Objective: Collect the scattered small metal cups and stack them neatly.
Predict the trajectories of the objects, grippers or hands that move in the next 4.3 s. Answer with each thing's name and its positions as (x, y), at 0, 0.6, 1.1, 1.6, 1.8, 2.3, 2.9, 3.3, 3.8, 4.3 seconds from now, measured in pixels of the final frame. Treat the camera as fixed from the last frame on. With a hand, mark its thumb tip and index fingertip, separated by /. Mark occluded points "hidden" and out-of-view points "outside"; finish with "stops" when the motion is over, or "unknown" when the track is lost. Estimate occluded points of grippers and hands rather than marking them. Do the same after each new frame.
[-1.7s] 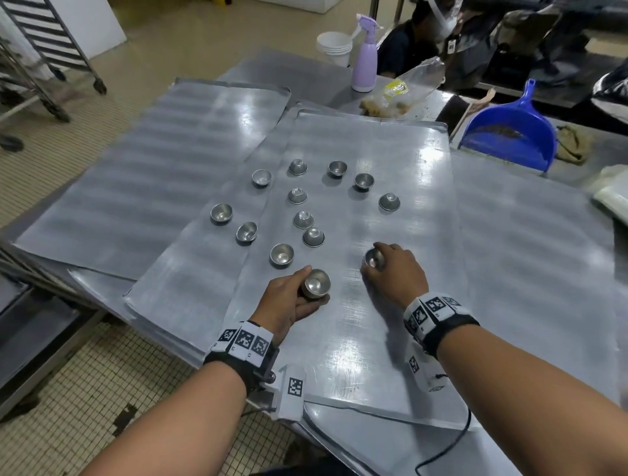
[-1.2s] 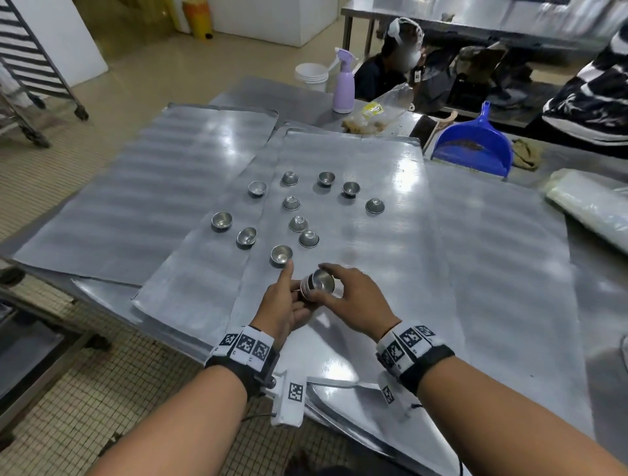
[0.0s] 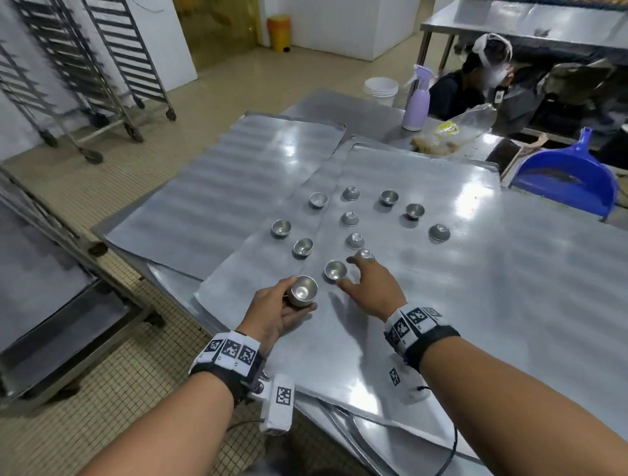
stack of small metal cups: (303, 291) (300, 264) (320, 275) (328, 282) (328, 283) (315, 274) (303, 266) (308, 265) (313, 271) (321, 276)
small metal cup: (336, 271) (338, 268) (368, 286) (356, 270) (336, 279) hidden hidden hidden hidden hidden
small metal cup: (364, 255) (364, 255) (364, 255) (364, 255) (364, 255) (364, 255) (364, 256) (365, 258) (365, 271) (375, 277)
left hand: (297, 277)/(303, 289) (295, 249)/(301, 262) (316, 263)/(322, 274) (316, 264)/(328, 282) (314, 261)/(331, 281) (310, 262)/(318, 271) (299, 251)/(306, 262) (303, 250)/(311, 260) (310, 257)/(317, 266) (316, 263)/(322, 271)
right hand: (338, 279)/(348, 259) (330, 274)/(336, 257) (360, 292)/(364, 285) (344, 278)/(355, 258) (325, 288)/(335, 263) (307, 281)/(323, 252) (361, 262)/(367, 252) (360, 266)/(366, 250) (356, 279)/(368, 259) (363, 284)/(372, 271)

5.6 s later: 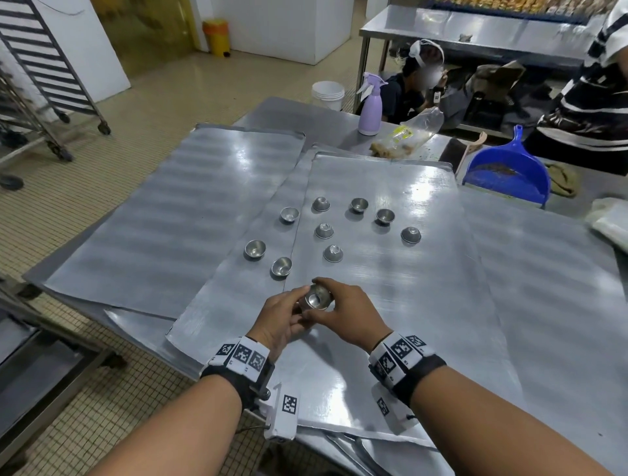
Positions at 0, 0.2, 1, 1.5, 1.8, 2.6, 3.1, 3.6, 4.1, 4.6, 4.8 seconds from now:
stack of small metal cups: (311, 300) (311, 300) (307, 301) (297, 299) stops
small metal cup: (333, 253) (333, 253) (333, 253) (332, 252) (334, 255) (347, 273) (349, 277) (357, 262) (342, 269) hidden hidden
small metal cup: (281, 267) (281, 267) (281, 267) (281, 267) (282, 266) (278, 272) (263, 266) (272, 252) (331, 272) (279, 279) (242, 279)
left hand: (308, 287)/(315, 295) (305, 288)/(312, 296) (301, 292)/(303, 299) (291, 287)/(296, 291) (283, 268)/(274, 269) (273, 274)/(276, 270) (264, 267)/(266, 263) (260, 236)/(268, 247) (314, 246)/(342, 265) (269, 273)/(281, 277) (229, 272)/(240, 278)
right hand: (303, 312)/(312, 280) (302, 313)/(314, 278) (338, 270)/(341, 261) (332, 257)/(330, 243) (334, 258)/(335, 247) (342, 274)/(349, 272) (339, 278)/(348, 266) (343, 271)/(352, 257) (330, 283)/(338, 252) (306, 260)/(312, 247) (284, 238)/(288, 231)

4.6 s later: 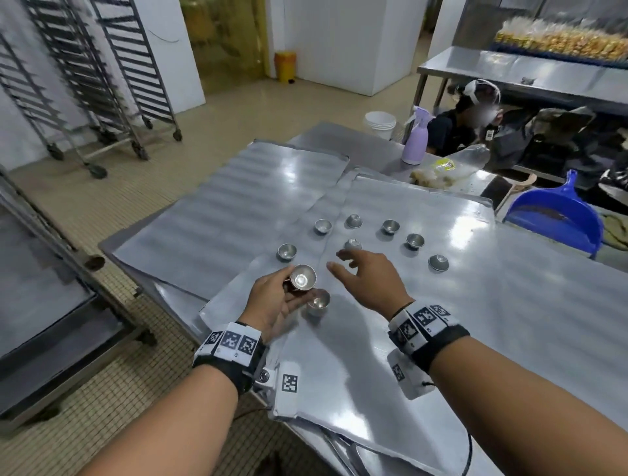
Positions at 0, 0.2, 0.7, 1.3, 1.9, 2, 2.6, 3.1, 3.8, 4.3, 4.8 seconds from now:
small metal cup: (302, 278) (270, 272) (252, 262) (264, 256) (383, 277) (400, 284) (410, 292) (405, 294) (435, 334) (439, 339) (400, 308)
small metal cup: (286, 252) (286, 252) (287, 251) (285, 237) (387, 272) hidden hidden hidden hidden hidden hidden
small metal cup: (439, 263) (439, 263) (439, 263) (439, 263) (439, 263) (439, 263) (439, 263) (443, 259) (483, 352) (455, 340) hidden
left hand: (294, 269)/(305, 275) (260, 264)/(269, 271) (241, 249)/(250, 259) (252, 242)/(262, 251) (376, 264)/(388, 271) (392, 272)/(406, 280) (404, 280)/(410, 290) (399, 281)/(406, 291) (434, 322)/(438, 333) (431, 322)/(441, 338) (391, 297)/(405, 305)
right hand: (329, 263)/(337, 254) (313, 242)/(318, 237) (287, 254)/(285, 235) (275, 243)/(281, 230) (383, 284)/(386, 252) (416, 277)/(417, 257) (449, 266)/(452, 260) (441, 266)/(446, 258) (475, 360)/(485, 345) (441, 349)/(451, 323) (423, 302)/(421, 287)

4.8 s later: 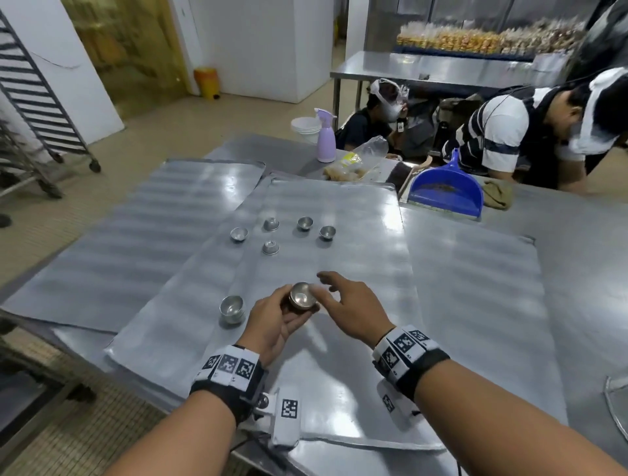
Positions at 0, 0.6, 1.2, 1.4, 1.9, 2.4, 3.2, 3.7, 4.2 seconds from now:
small metal cup: (302, 296) (213, 253) (222, 253) (227, 255) (215, 258) (211, 266) (201, 258) (201, 256) (228, 239)
small metal cup: (271, 246) (271, 246) (269, 248) (273, 259) (279, 271) (213, 260) hidden hidden hidden
left hand: (290, 287)/(304, 292) (203, 247)/(214, 253) (213, 245)/(223, 251) (219, 247)/(229, 253) (208, 248)/(219, 256) (193, 253)/(214, 262) (190, 250)/(202, 256) (185, 244)/(203, 256) (220, 231)/(234, 237)
right hand: (313, 286)/(317, 273) (269, 211)/(273, 209) (265, 253)/(272, 242) (267, 264)/(273, 257) (270, 276)/(277, 271) (198, 271)/(207, 248) (232, 233)/(240, 218) (212, 235)/(220, 223) (219, 242)/(231, 223)

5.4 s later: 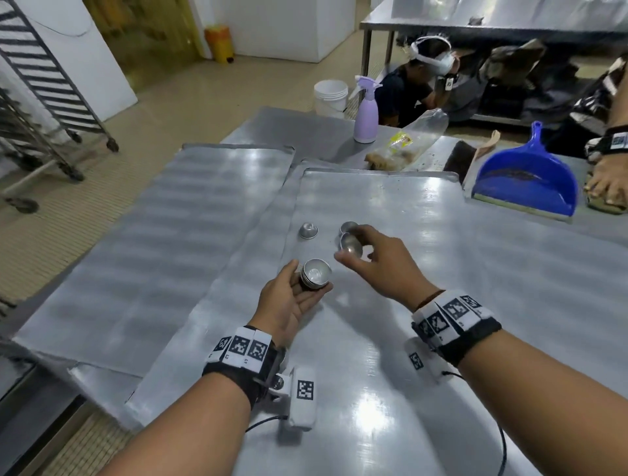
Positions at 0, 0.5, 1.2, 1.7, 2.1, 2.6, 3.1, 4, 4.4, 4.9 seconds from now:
small metal cup: (315, 274) (297, 268) (274, 266) (277, 273) (263, 273) (251, 262) (256, 262) (253, 278) (274, 295) (332, 341)
small metal cup: (348, 228) (348, 228) (349, 231) (283, 260) hidden hidden hidden hidden hidden hidden
small metal cup: (308, 230) (308, 230) (308, 230) (308, 230) (308, 230) (308, 230) (312, 240) (269, 262) (278, 292) hidden
left hand: (300, 262)/(313, 274) (284, 260)/(300, 266) (261, 257)/(274, 263) (265, 263)/(281, 267) (247, 265)/(263, 268) (239, 254)/(251, 258) (244, 254)/(257, 259) (242, 270)/(258, 274) (257, 287)/(274, 292) (279, 325)/(303, 339)
right hand: (337, 253)/(346, 232) (295, 263)/(302, 236) (343, 236)/(348, 230) (273, 272)/(279, 243) (267, 250)/(273, 235) (306, 234)/(309, 219) (309, 245)/(313, 234) (254, 277)/(265, 248) (262, 313)/(269, 275) (316, 365)/(323, 325)

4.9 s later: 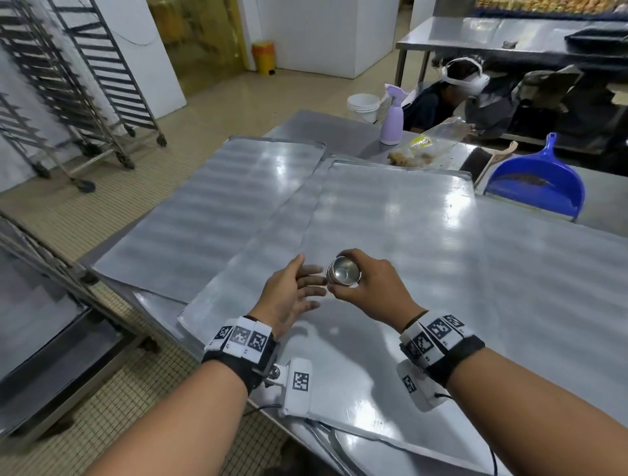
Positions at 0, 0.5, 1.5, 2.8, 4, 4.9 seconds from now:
stack of small metal cups: (297, 293) (300, 293) (529, 440) outside outside outside
small metal cup: (344, 272) (369, 308) outside outside outside outside
left hand: (304, 256)/(322, 272) (309, 316)/(304, 278) (533, 471)/(541, 434) outside outside outside
right hand: (330, 287)/(339, 260) (358, 319)/(365, 299) outside outside outside outside

